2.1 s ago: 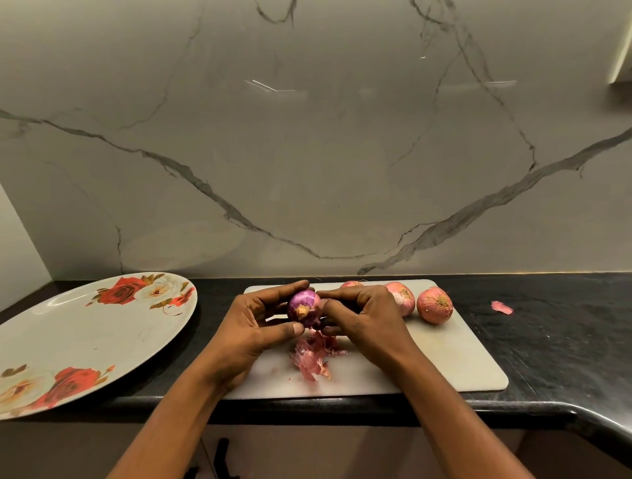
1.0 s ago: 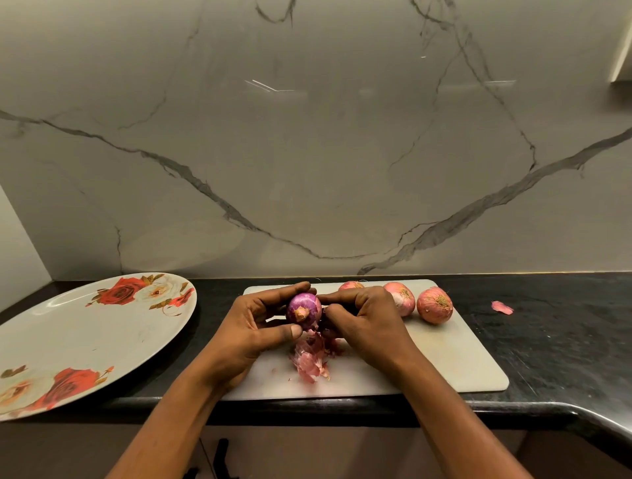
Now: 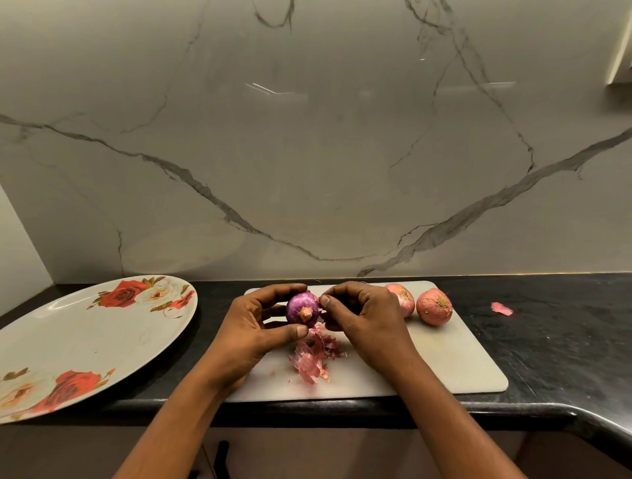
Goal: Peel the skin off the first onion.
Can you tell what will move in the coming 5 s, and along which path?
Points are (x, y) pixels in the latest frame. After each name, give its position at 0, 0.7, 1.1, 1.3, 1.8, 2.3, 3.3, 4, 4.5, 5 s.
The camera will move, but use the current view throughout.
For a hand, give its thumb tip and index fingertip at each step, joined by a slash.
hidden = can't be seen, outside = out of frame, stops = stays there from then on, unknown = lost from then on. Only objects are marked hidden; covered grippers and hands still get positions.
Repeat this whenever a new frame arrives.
right hand: (326, 300)/(321, 299) (320, 306)/(318, 301) (322, 309)/(319, 308) (326, 308)/(323, 310) (327, 308)/(330, 308) (319, 306)/(316, 299) (322, 305)/(317, 305) (324, 313)/(321, 304) (314, 311)/(314, 298) (313, 311)/(314, 300)

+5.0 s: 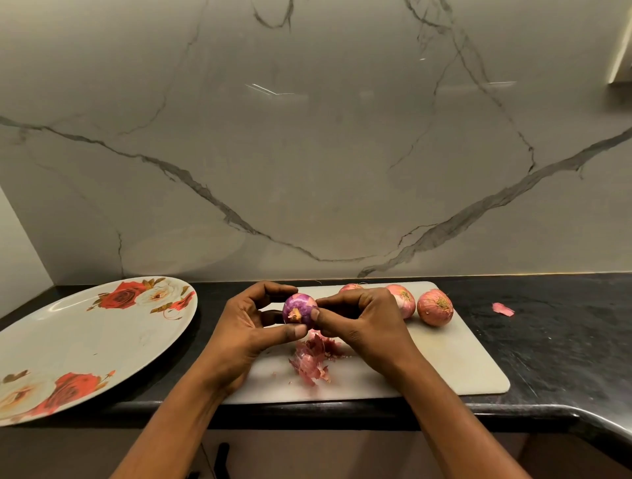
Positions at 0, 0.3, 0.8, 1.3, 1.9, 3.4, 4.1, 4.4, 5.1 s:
left hand: (302, 337)/(297, 293) (305, 336)/(297, 292) (299, 317)/(293, 281) (296, 321)/(298, 283) (299, 330)/(303, 284) (296, 320)/(293, 277) (302, 342)/(298, 282) stops
right hand: (313, 313)/(314, 301) (321, 311)/(314, 301) (332, 303)/(325, 293) (318, 307)/(317, 292) (320, 301)/(316, 296) (326, 304)/(320, 301) (316, 310)/(313, 301) (324, 309)/(315, 302) (328, 309)/(318, 305)

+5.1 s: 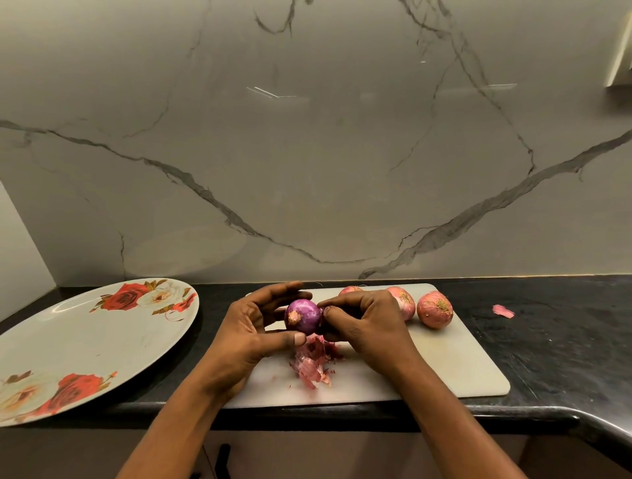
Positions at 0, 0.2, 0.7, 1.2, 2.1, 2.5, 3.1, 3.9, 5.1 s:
small purple onion: (302, 316) (301, 314) (294, 300) (300, 307) (297, 307) (301, 311) stops
left hand: (302, 343)/(300, 287) (301, 339)/(298, 283) (293, 311)/(293, 281) (297, 316)/(300, 286) (297, 321)/(295, 287) stops
right hand: (328, 311)/(318, 307) (332, 309)/(323, 310) (337, 304)/(324, 308) (328, 297)/(321, 309) (336, 312)/(321, 306) (316, 311)/(313, 297) (328, 302)/(325, 302) (325, 309)/(319, 301) (325, 304)/(323, 303)

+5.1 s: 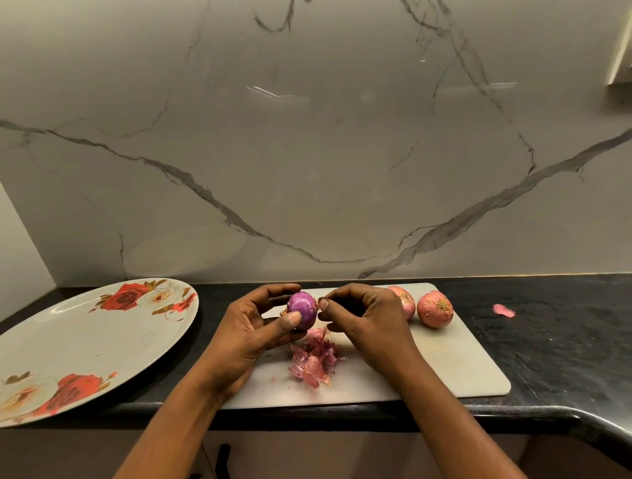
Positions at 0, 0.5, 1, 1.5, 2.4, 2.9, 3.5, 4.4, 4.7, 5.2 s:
right hand: (325, 303)/(322, 303) (317, 309)/(316, 300) (323, 304)/(321, 306) (336, 294)/(335, 296) (324, 301)/(319, 305) (329, 296)/(324, 304) (319, 305)/(315, 300) (315, 308)/(313, 302) (321, 302)/(314, 312) (327, 294)/(320, 309)

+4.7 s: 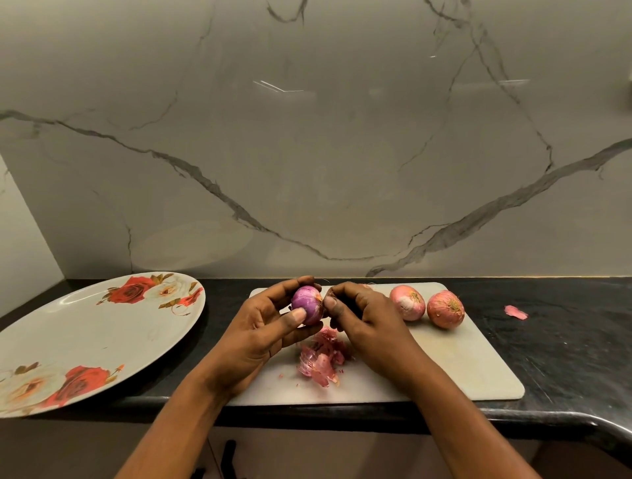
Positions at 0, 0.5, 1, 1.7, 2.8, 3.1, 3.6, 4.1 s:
small purple onion: (307, 304) (305, 304) (311, 310) (313, 316) (310, 310) (312, 311) (304, 306) (308, 309)
left hand: (302, 316)/(310, 284) (303, 318)/(308, 285) (303, 314)/(315, 285) (303, 319)/(316, 292) (305, 322)/(313, 288) (306, 325)/(314, 290) (293, 307)/(312, 285) (304, 315)/(313, 288)
right hand: (330, 300)/(323, 310) (337, 292)/(328, 306) (326, 310)/(324, 295) (329, 307)/(326, 302) (328, 309)/(325, 307) (331, 312)/(328, 317) (343, 311)/(331, 302) (331, 307)/(326, 298)

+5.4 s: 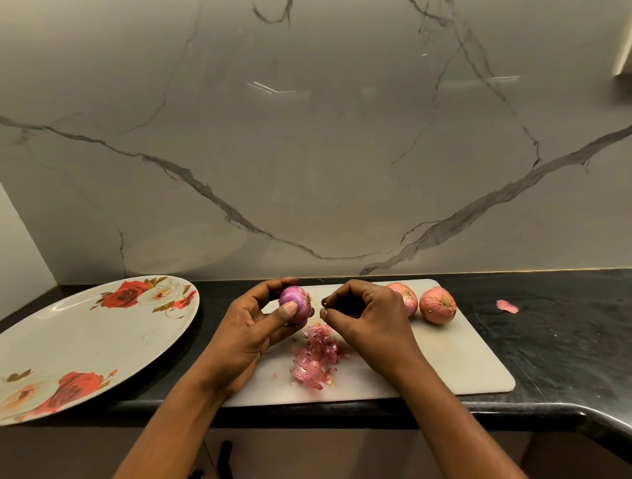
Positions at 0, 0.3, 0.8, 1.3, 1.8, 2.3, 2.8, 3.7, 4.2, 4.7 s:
small purple onion: (294, 303) (293, 304) (303, 306) (305, 309) (303, 312) (303, 314) (302, 308) (298, 309) stops
left hand: (293, 310)/(297, 284) (296, 305)/(291, 289) (290, 300)/(291, 296) (292, 304)/(301, 293) (291, 303)/(302, 294) (291, 304)/(301, 296) (290, 302)/(300, 289) (293, 313)/(297, 290) (296, 319)/(293, 286) (301, 325)/(296, 287)
right hand: (326, 312)/(327, 306) (315, 314)/(311, 301) (315, 317)/(312, 283) (315, 310)/(313, 295) (326, 310)/(314, 303) (327, 313)/(313, 304) (312, 314)/(312, 291) (334, 296)/(327, 293) (330, 303)/(324, 289) (323, 306)/(318, 299)

